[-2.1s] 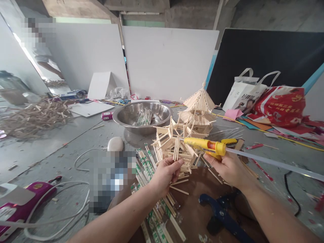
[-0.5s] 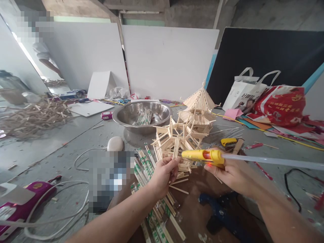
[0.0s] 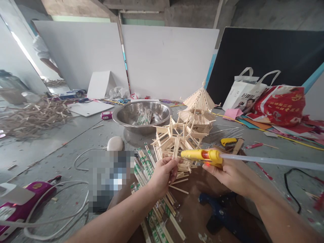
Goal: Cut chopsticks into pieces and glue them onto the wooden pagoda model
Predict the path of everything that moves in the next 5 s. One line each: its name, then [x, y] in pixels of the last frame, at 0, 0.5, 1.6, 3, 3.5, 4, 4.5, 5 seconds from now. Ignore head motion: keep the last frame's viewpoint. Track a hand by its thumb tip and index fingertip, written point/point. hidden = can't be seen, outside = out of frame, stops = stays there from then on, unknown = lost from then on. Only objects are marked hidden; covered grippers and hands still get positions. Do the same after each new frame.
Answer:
yellow hot glue gun: [204, 156] [203, 155] [206, 153] [206, 145] stops
right hand: [205, 164]/[200, 159] [205, 164]/[201, 160] [206, 162]/[201, 156] [206, 155]/[205, 150] [205, 154]/[204, 149] stops

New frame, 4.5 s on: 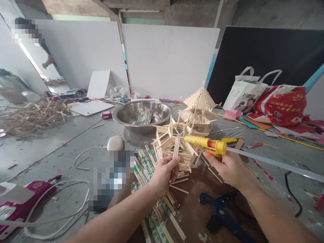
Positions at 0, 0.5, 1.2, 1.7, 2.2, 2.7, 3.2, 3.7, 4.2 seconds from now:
yellow hot glue gun: [207, 144] [206, 144] [210, 143] [209, 146] [209, 146] [210, 146] [214, 144] [211, 145] [206, 144]
left hand: [181, 158]/[180, 163] [181, 158]/[179, 164] [177, 169]/[178, 163] [172, 162]/[172, 159] [176, 160]/[171, 163] [174, 162]/[168, 169] [179, 191]/[177, 191] [181, 184]/[180, 188] [183, 175]/[189, 164]
right hand: [206, 154]/[204, 148] [205, 154]/[202, 148] [209, 153]/[206, 149] [208, 156]/[204, 150] [208, 157]/[204, 151] [210, 155]/[206, 149] [213, 154]/[207, 149] [209, 155]/[206, 149] [204, 154]/[201, 148]

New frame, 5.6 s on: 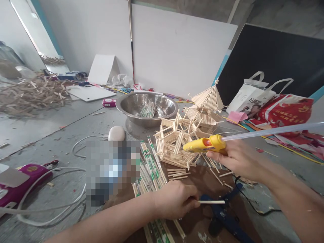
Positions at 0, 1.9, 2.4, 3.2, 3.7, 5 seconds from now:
yellow hot glue gun: [206, 144] [215, 138] [213, 141] stops
cut chopstick piece: [211, 202] [195, 161] [182, 149] [181, 145] stops
left hand: [198, 206]/[198, 208] [192, 173]/[188, 180] [183, 158]/[179, 166] [182, 154]/[176, 162] [182, 154]/[176, 163] [183, 156]/[177, 159]
right hand: [208, 152]/[208, 157] [215, 148]/[212, 148] [212, 149]/[209, 144] [213, 149]/[211, 145] [213, 149]/[211, 145] [212, 150]/[209, 147]

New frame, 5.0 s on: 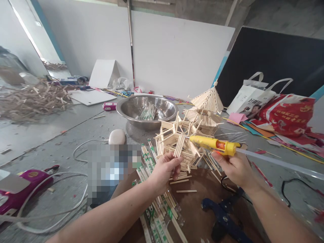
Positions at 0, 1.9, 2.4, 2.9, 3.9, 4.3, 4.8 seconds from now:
yellow hot glue gun: [215, 144] hidden [234, 151] [233, 150] [216, 143] stops
cut chopstick piece: [186, 192] [186, 192] [197, 186] [196, 164] [183, 150] stops
left hand: [184, 159]/[178, 162] [179, 194]/[183, 193] [183, 195]/[194, 191] [190, 172]/[186, 180] [185, 160]/[183, 168] stops

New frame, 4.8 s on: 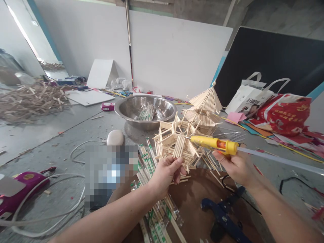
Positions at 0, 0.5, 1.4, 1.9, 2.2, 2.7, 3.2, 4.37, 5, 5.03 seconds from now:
yellow hot glue gun: [215, 144] [215, 143] [218, 150] [212, 151] [207, 150] [207, 150] [207, 150] [212, 151] [232, 150] [232, 150]
left hand: [184, 158]/[180, 167] [185, 158]/[181, 167] [184, 159]/[180, 165] [182, 158]/[180, 164] [183, 159]/[181, 163] [182, 159]/[181, 163] [183, 158]/[181, 164] [184, 159]/[179, 163] [187, 182]/[186, 186] [185, 182]/[185, 186]
right hand: [215, 152]/[212, 147] [213, 152]/[212, 147] [219, 159]/[211, 153] [214, 160]/[212, 159] [209, 158]/[207, 156] [209, 158]/[212, 161] [209, 157]/[210, 159] [213, 160]/[208, 157] [232, 160]/[233, 168] [233, 161]/[233, 169]

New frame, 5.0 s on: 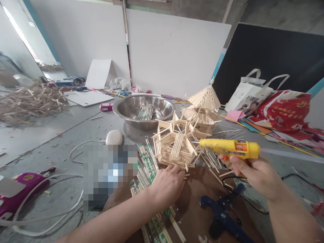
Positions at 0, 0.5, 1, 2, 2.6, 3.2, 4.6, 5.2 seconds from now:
yellow hot glue gun: [230, 148] [234, 148] [228, 145] [215, 140] [213, 140] [214, 141] [206, 148] [206, 147]
cut chopstick piece: hidden [181, 175] [191, 173] [182, 152] [182, 152] [182, 149] [188, 165] [188, 164]
left hand: [184, 180]/[183, 184] [167, 184]/[173, 181] [181, 181]/[184, 183] [185, 162]/[182, 171] [185, 162]/[181, 169] [184, 159]/[181, 167] [192, 173]/[188, 180] [192, 172]/[188, 179]

